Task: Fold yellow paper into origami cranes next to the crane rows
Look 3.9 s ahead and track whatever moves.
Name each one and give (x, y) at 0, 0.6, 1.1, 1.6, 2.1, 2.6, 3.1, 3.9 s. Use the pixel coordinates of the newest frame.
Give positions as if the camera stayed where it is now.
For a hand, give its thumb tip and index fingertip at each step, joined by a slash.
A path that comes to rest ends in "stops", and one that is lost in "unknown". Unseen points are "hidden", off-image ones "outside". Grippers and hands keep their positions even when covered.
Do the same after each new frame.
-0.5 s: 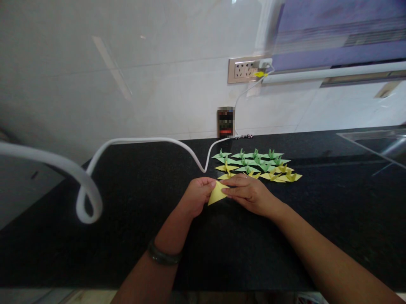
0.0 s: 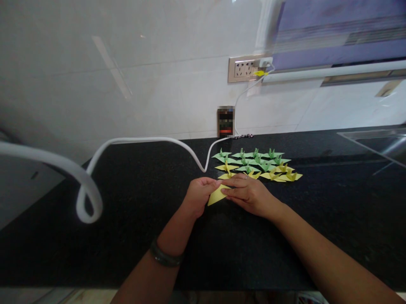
yellow origami paper: (217, 194) (223, 196) (219, 188) (225, 189) (228, 184) (235, 176) (234, 177) (222, 187)
left hand: (221, 182)/(220, 185) (226, 187)/(225, 189) (216, 179)/(215, 182) (224, 183)/(222, 184) (227, 184)/(225, 191) (233, 190)/(233, 197) (233, 189)/(232, 196) (218, 179)/(226, 184)
right hand: (230, 197)/(220, 193) (229, 190)/(227, 192) (238, 186)/(235, 189) (227, 187)/(225, 190) (230, 183)/(237, 191) (239, 177)/(243, 186) (236, 177)/(240, 187) (230, 188)/(229, 191)

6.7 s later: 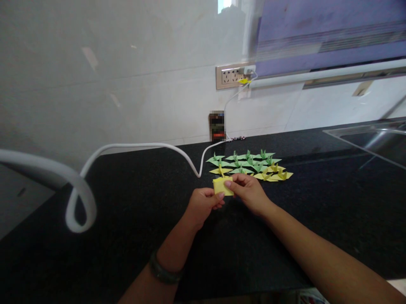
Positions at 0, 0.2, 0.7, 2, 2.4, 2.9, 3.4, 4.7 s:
yellow origami paper: (222, 186) (223, 186) (221, 191) (223, 181) (215, 176) (227, 185) (222, 190) (217, 185)
left hand: (225, 193)/(224, 200) (223, 191)/(223, 194) (225, 192)/(216, 201) (223, 191)/(224, 197) (217, 186)/(220, 190) (226, 194)/(229, 200) (217, 185)/(219, 194) (214, 183)/(216, 182)
right hand: (228, 183)/(228, 186) (228, 182)/(231, 189) (226, 185)/(232, 192) (222, 189)/(222, 187) (237, 173)/(236, 179) (237, 171)/(232, 179) (225, 186)/(228, 192) (227, 186)/(228, 183)

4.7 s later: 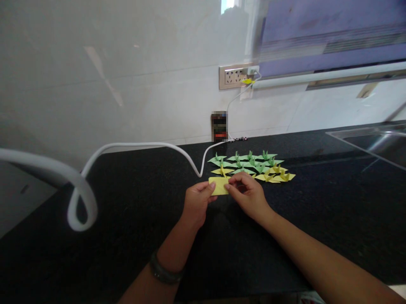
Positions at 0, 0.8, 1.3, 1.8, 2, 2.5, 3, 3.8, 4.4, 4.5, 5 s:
yellow origami paper: (219, 186) (214, 184) (220, 191) (219, 192) (219, 192) (217, 194) (219, 193) (219, 195) (222, 199) (220, 195) (227, 191)
left hand: (215, 184)/(218, 182) (212, 181)/(214, 181) (216, 183)/(221, 182) (213, 183)/(220, 185) (214, 183)/(220, 185) (215, 184)/(218, 188) (217, 185)/(218, 188) (217, 185)/(216, 194) (220, 188)/(219, 192) (218, 186)/(217, 191) (227, 194)/(226, 199)
right hand: (229, 187)/(229, 184) (227, 190)/(221, 182) (229, 188)/(221, 181) (228, 195)/(218, 188) (227, 195)/(218, 190) (225, 197)/(215, 191) (221, 192)/(226, 194) (221, 197)/(226, 202) (223, 192)/(224, 199) (223, 192)/(224, 198) (229, 182)/(230, 186)

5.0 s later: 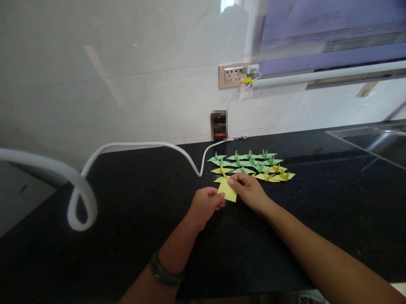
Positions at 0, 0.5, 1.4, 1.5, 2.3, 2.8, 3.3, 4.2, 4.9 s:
yellow origami paper: (227, 190) (215, 184) (220, 186) (220, 186) (221, 185) (221, 185) (221, 186) (221, 188) (220, 193)
left hand: (227, 193)/(226, 198) (213, 183)/(217, 186) (219, 185)/(222, 188) (219, 185)/(222, 187) (224, 191)/(224, 189) (222, 189)/(223, 190) (222, 190)/(223, 191) (221, 189)/(219, 190) (217, 187)/(217, 193)
right hand: (229, 182)/(230, 186) (229, 187)/(226, 177) (228, 190)/(222, 189) (227, 189)/(223, 188) (228, 186)/(227, 188) (228, 184)/(228, 187) (228, 186)/(228, 186) (222, 191)/(220, 192) (221, 196)/(221, 201)

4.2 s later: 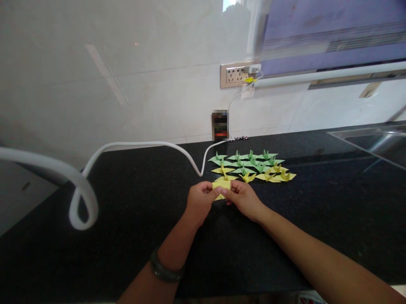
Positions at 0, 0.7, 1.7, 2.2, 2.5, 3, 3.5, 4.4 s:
yellow origami paper: (221, 188) (221, 193) (223, 186) (224, 184) (228, 182) (216, 186) (219, 191) (216, 193)
left hand: (222, 189)/(220, 190) (218, 187)/(218, 193) (222, 190)/(222, 194) (222, 189)/(221, 193) (224, 190)/(221, 180) (216, 183)/(221, 180) (216, 182)/(222, 184) (214, 183)/(221, 183)
right hand: (222, 191)/(221, 192) (221, 196)/(221, 201) (223, 189)/(222, 190) (225, 188)/(222, 187) (229, 187)/(228, 186) (226, 190)/(224, 182) (228, 188)/(222, 183) (226, 197)/(217, 192)

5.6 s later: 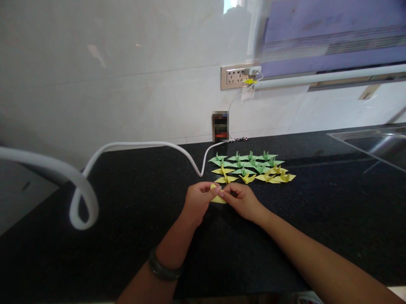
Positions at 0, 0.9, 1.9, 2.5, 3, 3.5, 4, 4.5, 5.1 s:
yellow origami paper: (217, 194) (222, 194) (220, 183) (222, 183) (222, 184) (228, 194) (223, 205) (223, 190) (222, 192)
left hand: (221, 188)/(220, 186) (220, 187)/(219, 190) (218, 185)/(222, 187) (224, 190)/(225, 188) (224, 189)/(225, 188) (222, 199)/(227, 188) (221, 204)/(227, 195) (223, 192)/(220, 196) (218, 184)/(218, 192)
right hand: (221, 193)/(226, 200) (228, 186)/(229, 194) (229, 189)/(224, 189) (229, 186)/(228, 189) (227, 187)/(228, 180) (225, 199)/(222, 197) (225, 209)/(230, 212) (222, 194)/(226, 200) (222, 196)/(226, 202)

